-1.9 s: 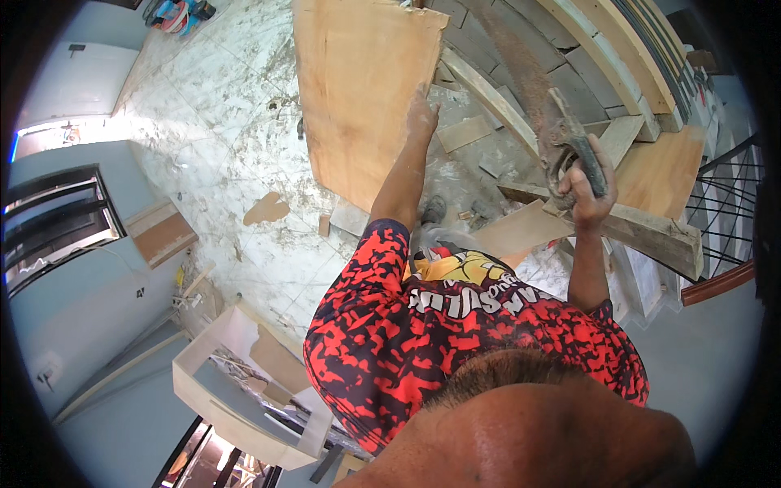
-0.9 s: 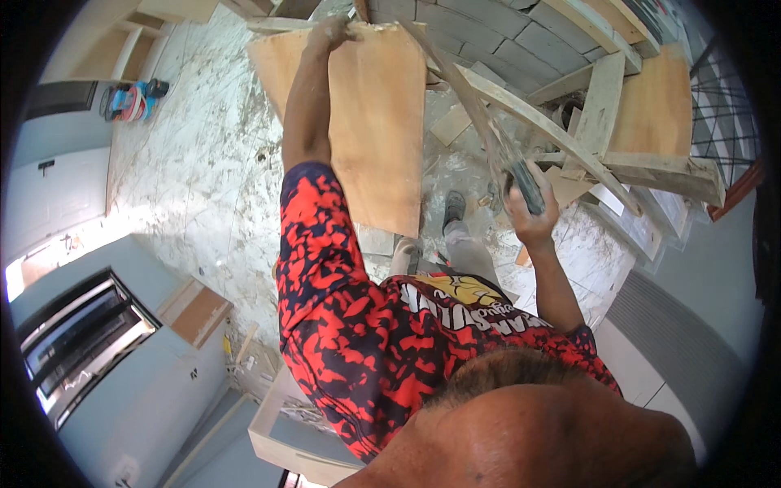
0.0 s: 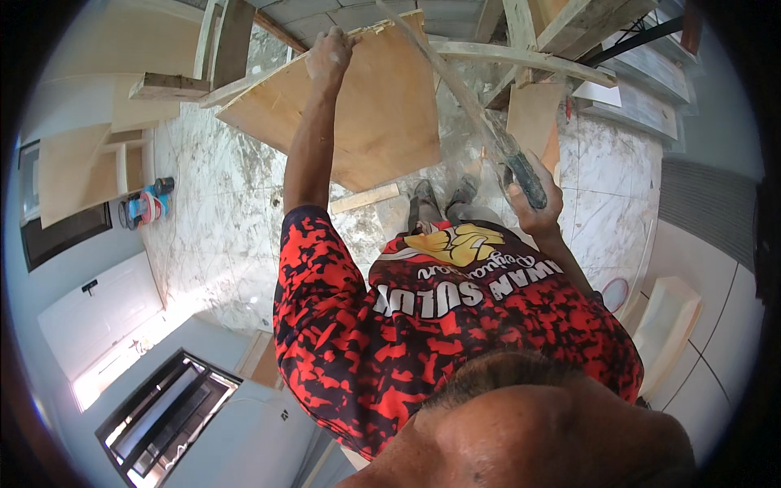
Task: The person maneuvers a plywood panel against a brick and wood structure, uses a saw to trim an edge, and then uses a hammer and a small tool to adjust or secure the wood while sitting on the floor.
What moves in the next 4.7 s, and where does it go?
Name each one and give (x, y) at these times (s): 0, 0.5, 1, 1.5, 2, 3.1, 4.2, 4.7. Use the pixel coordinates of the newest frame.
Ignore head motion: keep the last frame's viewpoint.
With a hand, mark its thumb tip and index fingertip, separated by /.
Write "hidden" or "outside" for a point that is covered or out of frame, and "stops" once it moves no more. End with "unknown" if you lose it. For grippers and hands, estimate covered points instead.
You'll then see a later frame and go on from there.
rusty hand saw: (473, 110) (433, 100) (428, 110) (404, 114) (395, 115) (399, 127) stops
left hand: (359, 38)/(339, 38) (358, 35)/(345, 26) (364, 22)/(360, 23) (379, 20)/(375, 18) (376, 21)/(371, 19) stops
right hand: (515, 187)/(527, 153) (474, 173)/(488, 137) (455, 188)/(472, 157) (419, 183)/(436, 153) (403, 182)/(421, 150) (410, 201)/(427, 172) (410, 198)/(430, 166) (405, 193)/(420, 159)

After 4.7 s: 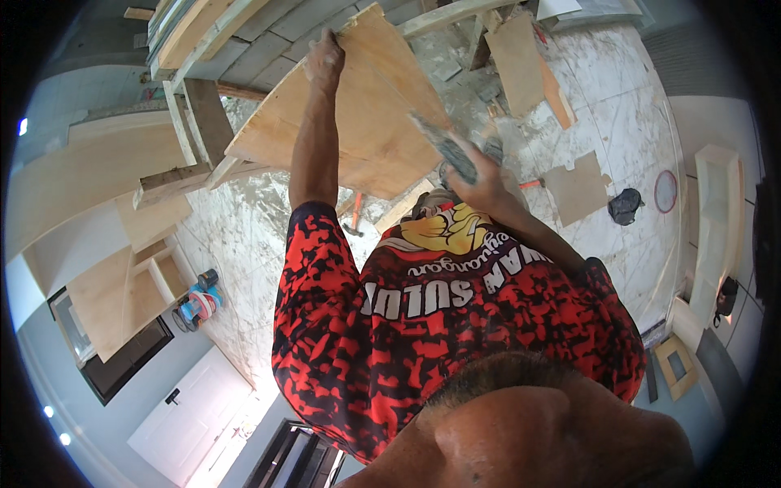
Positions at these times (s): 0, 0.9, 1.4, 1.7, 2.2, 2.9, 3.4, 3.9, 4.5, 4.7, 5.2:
rusty hand saw: (410, 115) (411, 113) (454, 119) (440, 103) (444, 96) (450, 112) (418, 69) (441, 107) (428, 85) (429, 90) (467, 80)
left hand: (333, 39)/(330, 37) (330, 44)/(327, 42) (332, 41)/(328, 40) (344, 36)/(337, 27) (355, 30)/(348, 20) (349, 34)/(346, 26) (354, 30)/(350, 22) (349, 33)/(345, 26) (356, 38)/(348, 33) (358, 32)/(350, 29) (353, 30)/(342, 26)
right hand: (449, 177)/(447, 138) (452, 173)/(452, 135) (493, 181)/(499, 137) (483, 163)/(483, 123) (486, 158)/(489, 117) (485, 170)/(487, 129) (453, 124)/(453, 88) (477, 161)/(477, 123) (464, 139)/(464, 99) (463, 146)/(464, 114) (514, 147)/(516, 109)

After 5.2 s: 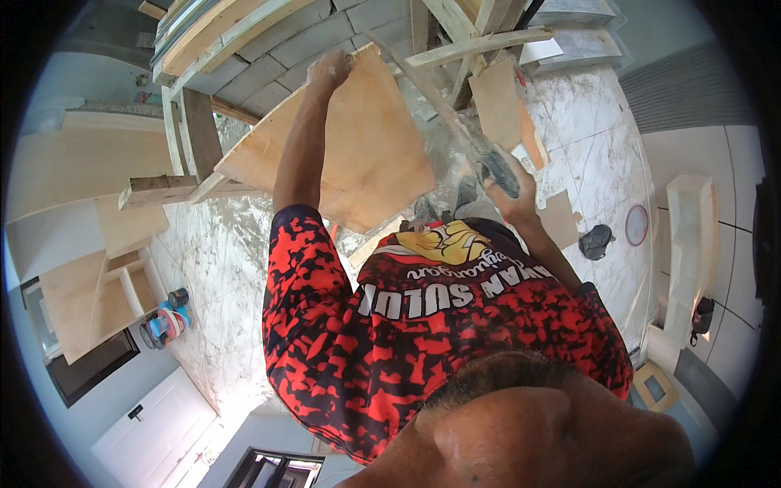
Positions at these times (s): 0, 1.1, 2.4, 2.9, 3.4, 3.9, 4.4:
plywood panel: (342, 144) (340, 147) (342, 159) (337, 171) (335, 175) stops
rusty hand saw: (451, 120) (434, 134) (446, 161) (429, 142) (407, 145) (409, 145) (390, 124)
left hand: (350, 64)/(341, 58) (354, 65)/(346, 58) (350, 94)/(338, 86) (342, 101)/(328, 96) (335, 103)/(321, 100) (341, 108)/(326, 104) (338, 121)/(324, 116)
right hand: (491, 182)/(494, 148) (473, 190)/(477, 159) (485, 221)/(489, 184) (471, 194)/(472, 157) (448, 193)/(445, 154) (452, 188)/(449, 151) (436, 177)/(435, 147)

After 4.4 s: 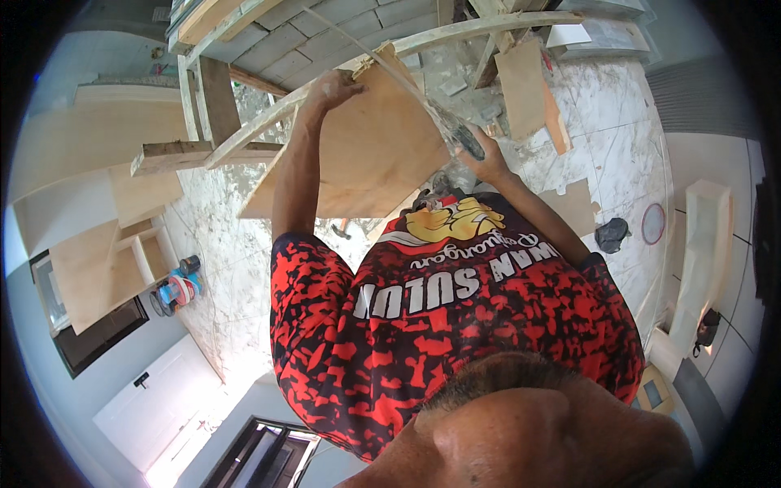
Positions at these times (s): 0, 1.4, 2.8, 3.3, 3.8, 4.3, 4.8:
plywood panel: (356, 149) (335, 139) (361, 219) (374, 277) (415, 261) (413, 254) (408, 249)
rusty hand saw: (417, 95) (470, 70) outside (393, 100) (431, 113) (405, 112) (398, 110)
left hand: (363, 89)/(348, 84) (313, 63)/(298, 68) (312, 204)/(309, 193) (383, 261)/(387, 254) (438, 255)/(445, 251) (451, 232)/(459, 227) (433, 225)/(431, 234)
right hand: (462, 150)/(462, 120) (518, 126)/(515, 94) outside (438, 117)/(408, 106) (447, 115)/(436, 109) (421, 104)/(422, 105) (413, 106)/(407, 99)

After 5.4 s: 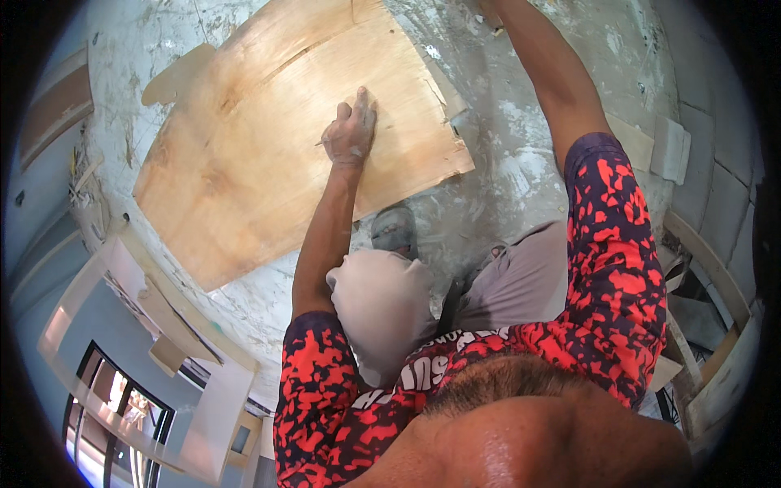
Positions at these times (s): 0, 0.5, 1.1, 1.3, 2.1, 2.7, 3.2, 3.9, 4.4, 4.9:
plywood panel: (299, 134) (304, 147) (302, 129) (252, 136) (221, 170) (222, 191) (221, 186) stops
rusty hand saw: (569, 91) (590, 87) stops
orange-handled claw hammer: (488, 12) (525, 65) (530, 172) (479, 194) (478, 131) (366, 162) (386, 148) (360, 143) (374, 140) (392, 126)
small metal nail: (320, 144) (320, 135) (366, 116) (300, 156) hidden hidden (280, 175) stops
left hand: (375, 108)/(363, 90) (383, 111)/(369, 92) (441, 147)/(440, 111) (371, 170)/(368, 143) (319, 158)/(307, 134) (310, 138)/(299, 123) (318, 132)/(304, 118) (315, 131)/(308, 130) (316, 131)/(307, 124) (315, 129)/(305, 118)
right hand: outside (532, 105)/(536, 91) (539, 239)/(543, 227) (499, 248)/(501, 237) (518, 188)/(518, 168) (460, 180)/(429, 158) (463, 165)/(437, 142) (456, 171)/(432, 145) (457, 165)/(437, 139) (457, 148)/(438, 121)

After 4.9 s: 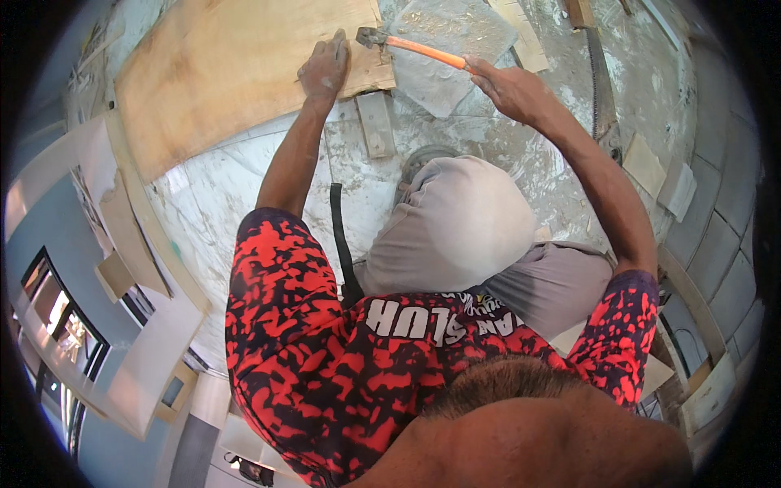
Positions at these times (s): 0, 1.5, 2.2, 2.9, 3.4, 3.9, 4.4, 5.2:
plywood panel: (238, 67) (235, 72) (252, 45) outside (738, 150) (697, 132) (706, 159) (545, 20)
orange-handled claw hammer: (425, 50) (411, 66) (487, 73) (548, 115) (548, 115) (548, 115) (548, 115) (527, 117)
left hand: (346, 48)/(340, 38) (345, 51)/(341, 37) (356, 86)/(360, 52) outside unknown
right hand: (480, 81)/(468, 54) (484, 99)/(474, 75) (522, 109)/(517, 118) (579, 38)/outside unknown

